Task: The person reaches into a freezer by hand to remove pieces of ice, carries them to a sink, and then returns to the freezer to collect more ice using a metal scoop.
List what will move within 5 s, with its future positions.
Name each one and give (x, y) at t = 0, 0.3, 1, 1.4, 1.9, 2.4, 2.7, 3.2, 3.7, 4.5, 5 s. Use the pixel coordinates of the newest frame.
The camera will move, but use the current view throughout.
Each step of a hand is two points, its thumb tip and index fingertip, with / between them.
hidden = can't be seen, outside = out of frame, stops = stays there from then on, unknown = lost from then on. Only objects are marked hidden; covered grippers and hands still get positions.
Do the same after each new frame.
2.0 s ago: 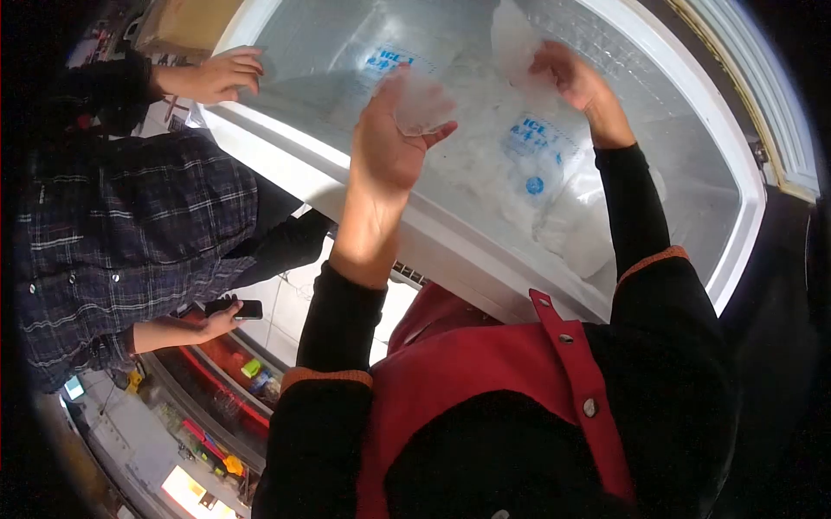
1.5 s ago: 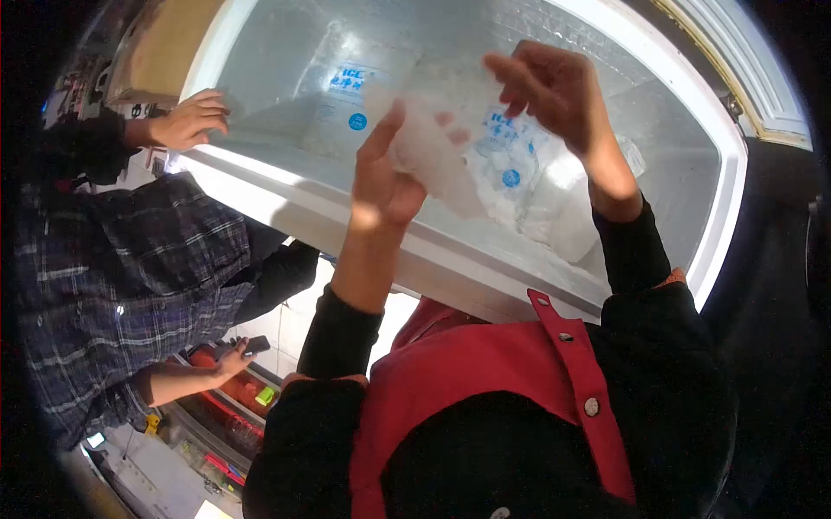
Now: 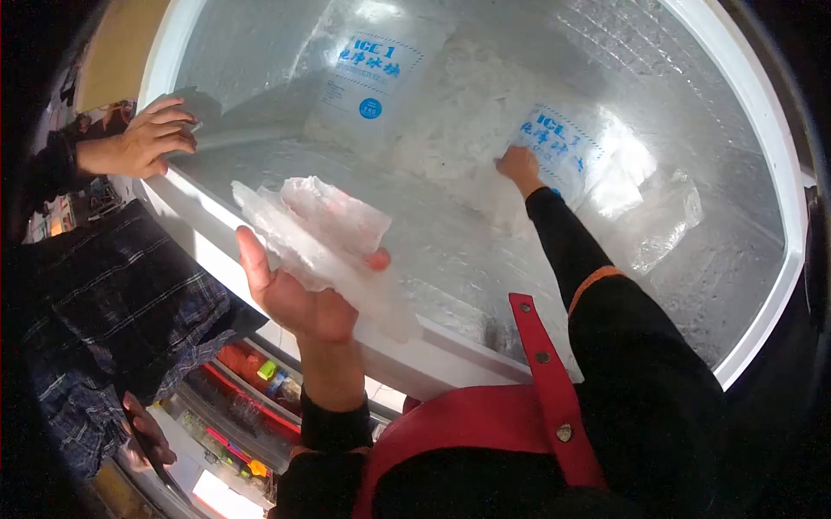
bunch of flat ice slabs: (325, 247) (325, 242) (334, 228) (359, 269) (392, 346) (325, 452) (329, 495) outside outside (352, 513) outside
left hand: (236, 240)/(291, 184) (239, 237)/(294, 179) (237, 227)/(300, 170) (267, 243)/(324, 176) (277, 343)/(304, 253) (256, 462)/(262, 409) (275, 506)/(270, 469) outside/(338, 518) outside outside/(322, 506) outside
right hand: (494, 166)/(511, 154) (482, 166)/(495, 153) (500, 126)/(478, 76) (342, 199)/(342, 165) (589, 195)/(597, 174) (700, 368)/(697, 334) unknown

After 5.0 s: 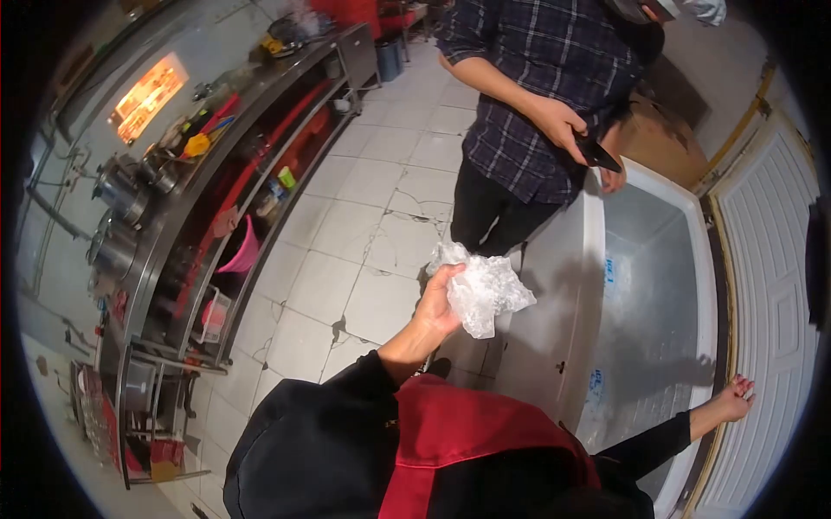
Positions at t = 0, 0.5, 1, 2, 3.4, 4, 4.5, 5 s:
bunch of flat ice slabs: (483, 291) (449, 291) (415, 295) (292, 313) (310, 310) (379, 295) (252, 351) (162, 407)
left hand: (460, 265)/(478, 260) (426, 267)/(446, 261) (391, 274)/(413, 267) (269, 299)/(286, 291) (289, 296)/(307, 288) (358, 279)/(377, 268) (230, 350)/(236, 334) (154, 416)/(156, 403)
right hand: (752, 394)/(751, 385) (492, 259)/(474, 199) (513, 300)/(502, 272) (609, 407)/(616, 404) (594, 347)/(622, 329) (618, 346)/(615, 366) (472, 348)/(475, 344) (372, 303)/(372, 306)

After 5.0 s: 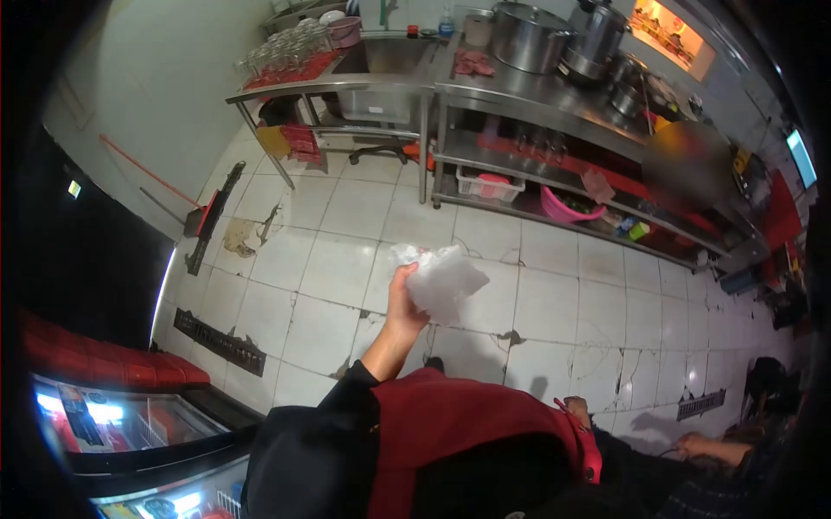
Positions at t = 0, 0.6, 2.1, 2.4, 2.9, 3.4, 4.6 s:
bunch of flat ice slabs: (441, 280) (385, 82) hidden hidden hidden hidden hidden
left hand: (418, 264)/(437, 257) (367, 75)/(378, 72) (388, 89)/(386, 85) (415, 55)/(408, 45) (520, 59)/(522, 60) (644, 119)/(647, 120) (763, 212)/(762, 211)
right hand: (562, 406)/(559, 405) (542, 281)/(542, 283) (468, 185)/(465, 188) (474, 219)/(467, 224) (528, 280)/(527, 285) (603, 312)/(602, 316) (715, 322)/(715, 324)

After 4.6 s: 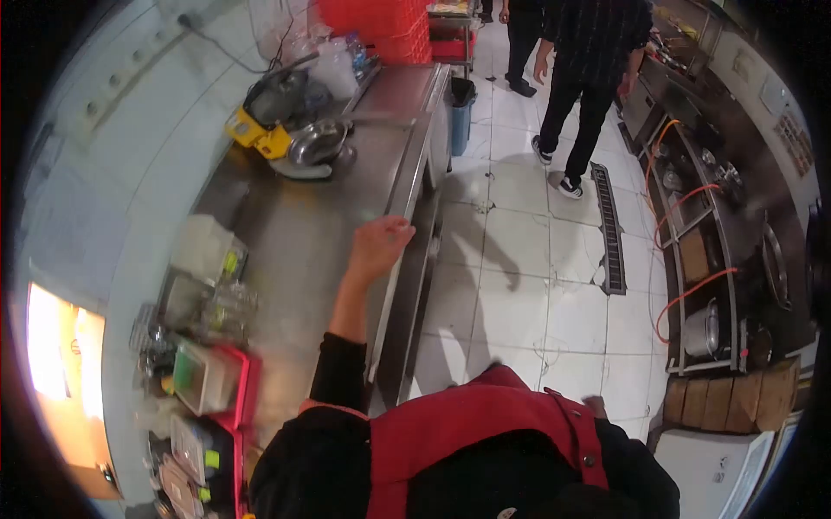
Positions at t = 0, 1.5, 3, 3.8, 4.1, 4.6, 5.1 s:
metal ice scoop: (367, 67) (367, 67) hidden (377, 60) (373, 86) (507, 271) (550, 420)
stainless steel ice bin lid: (400, 91) (383, 80) (379, 70) (401, 84) (416, 83) hidden hidden
left hand: (410, 230)/(402, 224) (398, 93)/(394, 91) (392, 83)/(386, 84) (421, 81)/(420, 91) (441, 87)/(434, 94) (614, 253)/(614, 264) (647, 325)/(645, 322)
right hand: (579, 404)/(583, 405) (409, 76)/(408, 81) (425, 92)/(420, 95) (396, 30)/(397, 34) (399, 60)/(396, 69) (504, 242)/(506, 243) (507, 396)/(508, 395)

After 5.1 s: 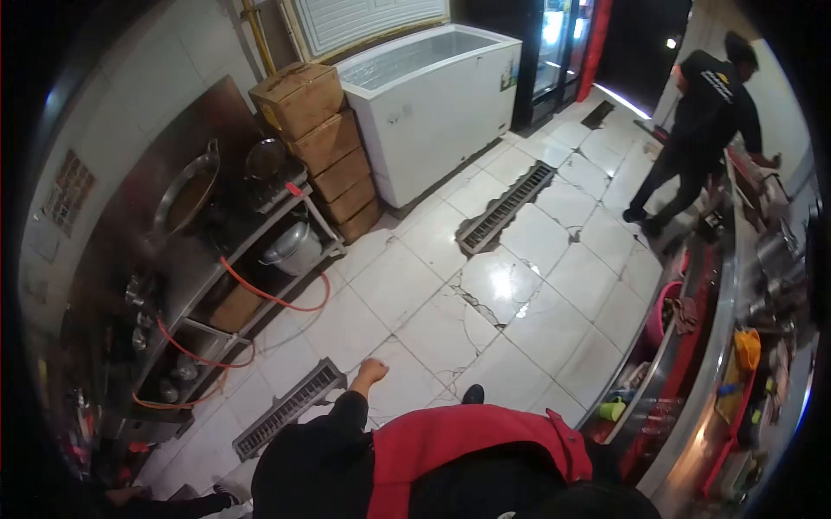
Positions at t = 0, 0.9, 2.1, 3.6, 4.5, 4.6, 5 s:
metal ice scoop: (567, 380) (568, 191) (419, 67) (406, 100) (425, 114) (429, 115) (424, 125)
left hand: (389, 368)/(384, 369) (417, 89)/(409, 82) (392, 73)/(381, 75) (391, 78)/(379, 81) stops
right hand: (566, 413)/(565, 414) (579, 196)/(581, 204) (431, 77)/(425, 75) (419, 109)/(412, 108) (439, 120)/(433, 119) (441, 121)/(434, 121) (435, 126)/(430, 131)

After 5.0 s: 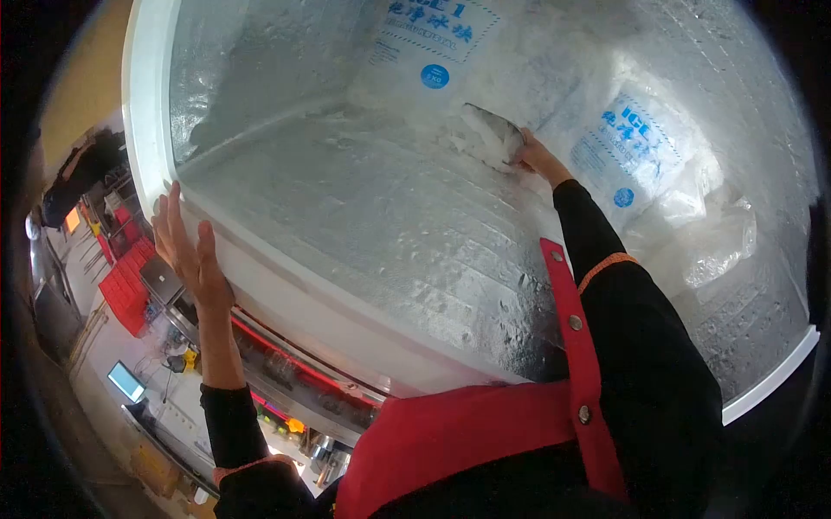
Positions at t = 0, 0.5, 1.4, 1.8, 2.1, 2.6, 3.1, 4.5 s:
metal ice scoop: (493, 135) (464, 139) (666, 478) (600, 517) (553, 503) (521, 503) (519, 506) (498, 499)
heap of crushed ice: (486, 136) (458, 136) (689, 478) (607, 518) (557, 505) (524, 504) (520, 507) (497, 499)
left hand: (207, 222)/(176, 187) (203, 222)/(173, 190) (219, 264)/(170, 236) (576, 472)/(605, 491) (601, 465)/(626, 471) (606, 444)/(625, 449) (589, 421)/(596, 417) (572, 474)/(574, 472)
right hand: (516, 156)/(517, 134) (504, 140)/(498, 143) (645, 492)/(639, 484) (569, 516)/(568, 513) (527, 500)/(525, 498) (506, 499)/(505, 500) (512, 503)/(513, 503) (501, 498)/(502, 498)

